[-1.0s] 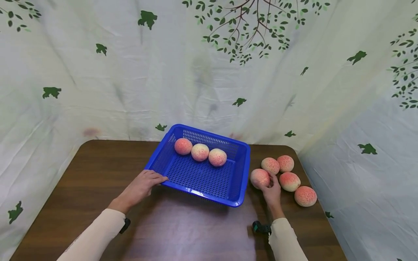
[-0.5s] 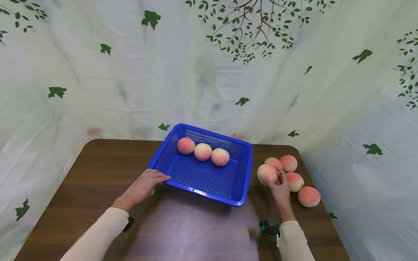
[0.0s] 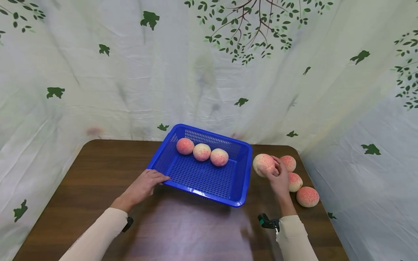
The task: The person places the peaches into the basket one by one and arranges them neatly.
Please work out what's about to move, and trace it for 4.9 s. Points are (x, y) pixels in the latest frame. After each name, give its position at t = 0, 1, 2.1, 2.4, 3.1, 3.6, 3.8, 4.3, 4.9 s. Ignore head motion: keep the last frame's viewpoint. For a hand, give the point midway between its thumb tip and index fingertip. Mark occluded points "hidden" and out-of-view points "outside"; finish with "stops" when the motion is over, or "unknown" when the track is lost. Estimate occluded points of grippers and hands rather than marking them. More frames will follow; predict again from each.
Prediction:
pink and cream peach: (264, 165) (234, 151) (195, 149) (186, 153) (179, 160) stops
right hand: (260, 161) (229, 147) (190, 145) (181, 150) (173, 158) stops

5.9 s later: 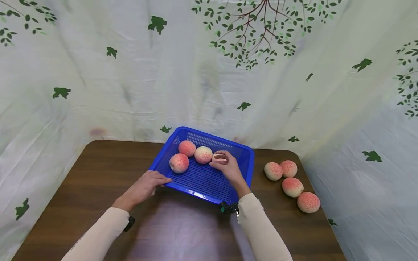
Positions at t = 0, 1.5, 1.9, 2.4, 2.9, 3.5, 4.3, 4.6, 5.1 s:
cream peach with pink blush: (273, 171) (273, 171) (273, 171) (271, 170) (270, 170) (270, 169) (268, 163) (268, 161) (263, 158)
right hand: (207, 158) (267, 160) (267, 162) (263, 165) (262, 167) (263, 167) (262, 159) (261, 156) (257, 152)

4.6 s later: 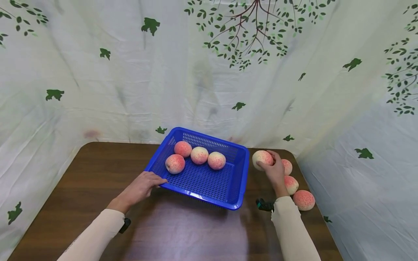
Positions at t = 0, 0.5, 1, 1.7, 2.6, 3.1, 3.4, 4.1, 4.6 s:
cream peach with pink blush: (263, 160) (258, 157) (247, 154) (231, 155) (212, 159) (203, 162) (197, 164) (192, 167) (193, 170)
right hand: (256, 155) (252, 152) (241, 150) (225, 151) (205, 154) (196, 159) (190, 160) (186, 165) (188, 167)

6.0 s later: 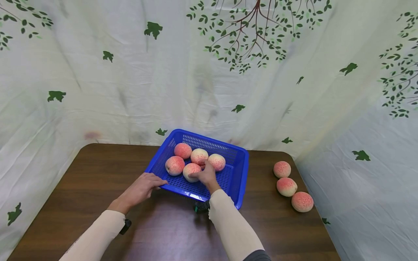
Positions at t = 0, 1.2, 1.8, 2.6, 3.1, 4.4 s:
right hand: (188, 169) (199, 165) (220, 165) (258, 168) (284, 178) (296, 196)

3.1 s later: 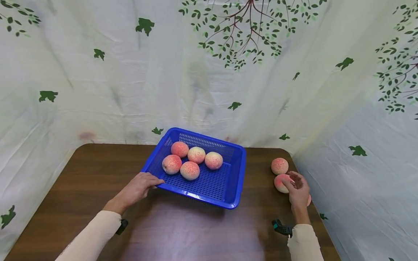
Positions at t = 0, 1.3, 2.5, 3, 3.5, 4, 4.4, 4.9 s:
mostly pink peach: (302, 199) (300, 198) (303, 199) (298, 195) (283, 184) (265, 171) (250, 165) (234, 163)
right hand: (281, 175) (293, 193) (298, 194) (292, 189) (279, 179) (260, 166) (245, 160) (228, 158)

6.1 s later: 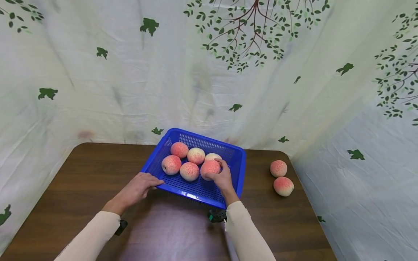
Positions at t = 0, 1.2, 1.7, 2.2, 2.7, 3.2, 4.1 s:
mostly pink peach: (210, 170) (208, 177) stops
right hand: (204, 166) (201, 174) (201, 174) (202, 174) (202, 173) (207, 167) (252, 164)

